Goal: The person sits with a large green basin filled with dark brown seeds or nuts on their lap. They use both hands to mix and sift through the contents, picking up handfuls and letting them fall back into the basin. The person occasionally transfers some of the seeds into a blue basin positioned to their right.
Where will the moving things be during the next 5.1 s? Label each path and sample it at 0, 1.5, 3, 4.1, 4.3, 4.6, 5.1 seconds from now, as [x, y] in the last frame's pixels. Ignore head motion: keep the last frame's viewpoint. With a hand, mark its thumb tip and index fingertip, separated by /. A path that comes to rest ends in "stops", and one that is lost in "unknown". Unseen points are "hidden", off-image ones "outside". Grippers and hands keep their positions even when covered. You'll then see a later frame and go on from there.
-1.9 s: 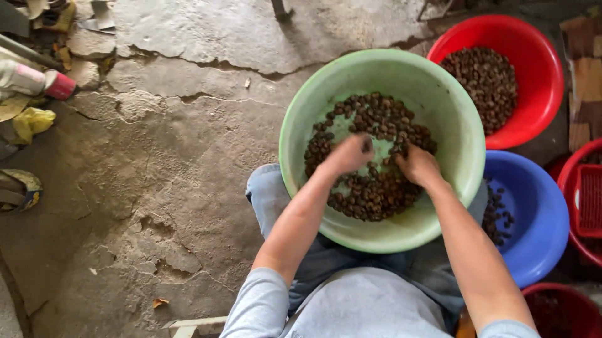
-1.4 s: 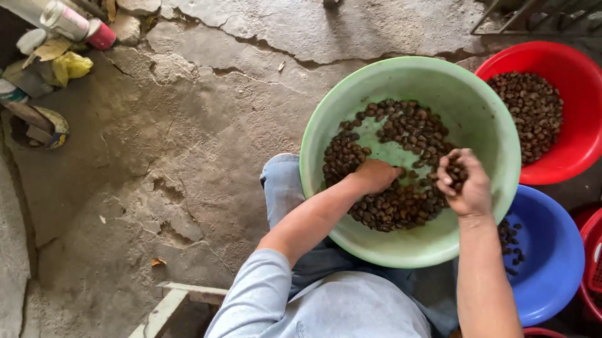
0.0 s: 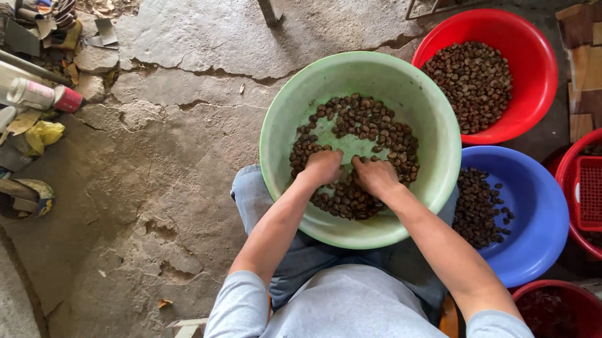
handful of dark brown seeds: [369, 164] [475, 180] hidden hidden hidden hidden hidden
left hand: [337, 167]/[335, 156] [362, 198]/[376, 177] [318, 127]/[318, 117] [321, 145]/[327, 139] [325, 128]/[325, 124] [316, 122]/[320, 136] [329, 148]/[319, 140]
right hand: [359, 174]/[358, 162] [507, 166]/[485, 162] [322, 204]/[304, 185] [353, 152]/[349, 141] [354, 155]/[353, 143] [354, 160]/[360, 144] [362, 127]/[355, 138]

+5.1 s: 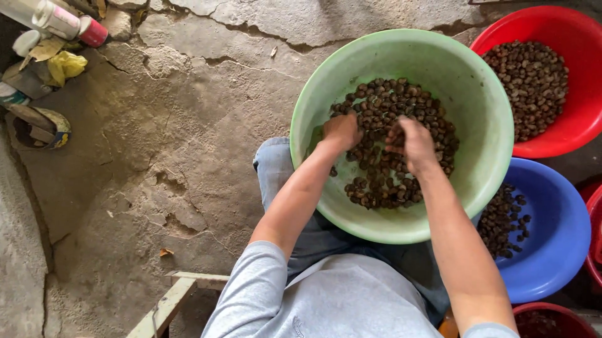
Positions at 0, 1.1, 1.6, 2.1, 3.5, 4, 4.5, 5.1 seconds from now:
handful of dark brown seeds: [397, 139] [420, 140] [383, 140] [409, 140] [414, 128] [391, 147] [413, 146] [448, 144]
left hand: [359, 133]/[349, 122] [358, 137]/[353, 127] [355, 133]/[350, 126] [365, 117]/[370, 116] [375, 120]/[372, 122] [372, 154]/[367, 143] [382, 137]/[376, 135] [381, 144]/[378, 131]
right hand: [404, 117]/[393, 127] [426, 118]/[414, 128] [373, 147]/[378, 129] [406, 126]/[401, 124] [427, 112]/[408, 119] [383, 142]/[389, 137] [388, 158]/[395, 135] [457, 120]/[445, 132]

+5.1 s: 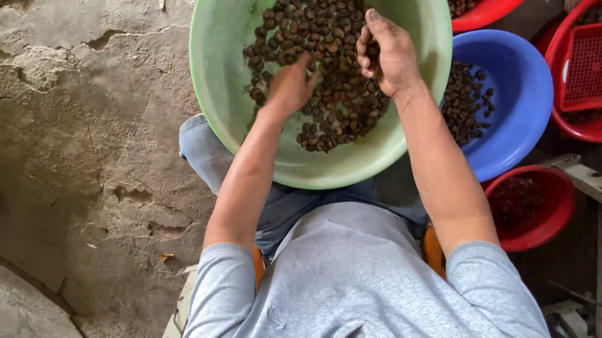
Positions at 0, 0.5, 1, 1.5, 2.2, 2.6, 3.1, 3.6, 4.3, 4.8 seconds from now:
handful of dark brown seeds: [373, 52] [351, 51] hidden hidden [341, 55] [345, 69] hidden hidden hidden [336, 88]
left hand: [314, 75]/[306, 60] [322, 78]/[322, 67] [306, 43]/[308, 47] [297, 27]/[297, 47] [303, 58]/[305, 65] [308, 70]/[305, 66] [308, 75]/[305, 70] [310, 90]/[311, 72] [309, 93]/[307, 75] [303, 46]/[305, 46]
right hand: [373, 16]/[366, 37] [339, 51]/[349, 39] [332, 70]/[334, 58] [333, 74]/[328, 54] [331, 52]/[342, 40] [333, 52]/[338, 74] [339, 85]/[332, 70] [339, 85]/[336, 74] [343, 81]/[338, 65] [329, 56]/[330, 77]

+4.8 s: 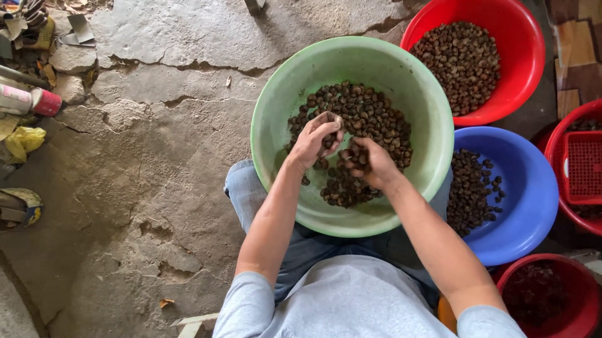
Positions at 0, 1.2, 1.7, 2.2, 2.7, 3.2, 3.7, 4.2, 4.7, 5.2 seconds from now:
handful of dark brown seeds: [357, 158] [429, 152] [474, 208] hidden hidden hidden hidden hidden hidden hidden
handful of dark brown seeds: hidden hidden hidden hidden hidden hidden [375, 131] [372, 146] [368, 139] [343, 145]
left hand: [337, 124]/[338, 124] [310, 155]/[308, 148] [303, 144]/[312, 129] [319, 142]/[314, 121] [327, 160]/[328, 142] [330, 138]/[333, 134] [337, 148]/[343, 139] [343, 148]/[343, 130] [345, 147]/[340, 140] [329, 117]/[333, 123]
right hand: [355, 134]/[354, 149] [440, 131]/[428, 130] [486, 198]/[479, 193] [487, 157]/[501, 144] [346, 138]/[340, 128] [346, 143]/[351, 129] [380, 115]/[373, 118] [363, 127]/[366, 135] [358, 133]/[360, 139] [339, 153]/[345, 138]

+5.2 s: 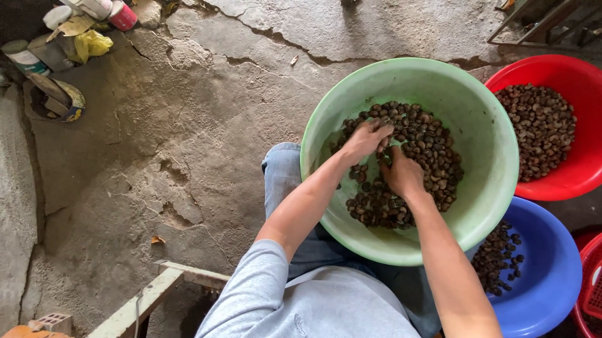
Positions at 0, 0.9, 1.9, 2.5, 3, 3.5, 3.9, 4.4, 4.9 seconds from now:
handful of dark brown seeds: [390, 160] [408, 164] [422, 160] [424, 156] [427, 148] [432, 155] [398, 146] [436, 170] [430, 156]
left hand: [389, 128]/[390, 135] [374, 145]/[381, 134] [381, 117]/[385, 115] [393, 136]/[389, 123] [399, 119]/[396, 126] [392, 148]/[390, 135] [389, 129]/[388, 132] [400, 132]/[398, 131] [395, 159]/[399, 146]
right hand: [384, 166]/[394, 154] [405, 151]/[402, 152] [418, 166]/[434, 147] [420, 159]/[430, 148] [419, 149]/[421, 146] [440, 135]/[431, 147] [402, 151]/[409, 134] [439, 149]/[432, 147] [425, 147]/[423, 156]

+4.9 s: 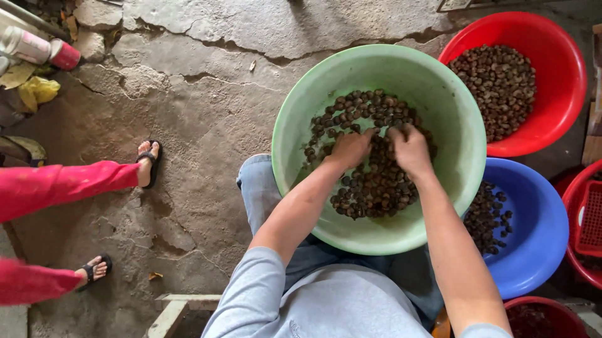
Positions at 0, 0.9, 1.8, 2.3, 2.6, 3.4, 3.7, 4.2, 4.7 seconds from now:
handful of dark brown seeds: [399, 135] [391, 141] [384, 135] [381, 132] [418, 144] [385, 136] [387, 142] [415, 151] [408, 145]
left hand: [367, 144]/[369, 130] [364, 135]/[361, 136] [357, 140]/[354, 131] [364, 106]/[363, 118] [365, 122]/[364, 125] [366, 128]/[363, 132] [366, 107]/[365, 116] [377, 120]/[376, 131] [371, 150]/[378, 136]
right hand: [392, 127]/[393, 135] [386, 136]/[387, 137] [379, 135]/[386, 129] [378, 135]/[384, 130] [426, 122]/[411, 121] [381, 147]/[382, 133] [379, 132]/[378, 138] [423, 125]/[414, 142] [401, 138]/[398, 147]

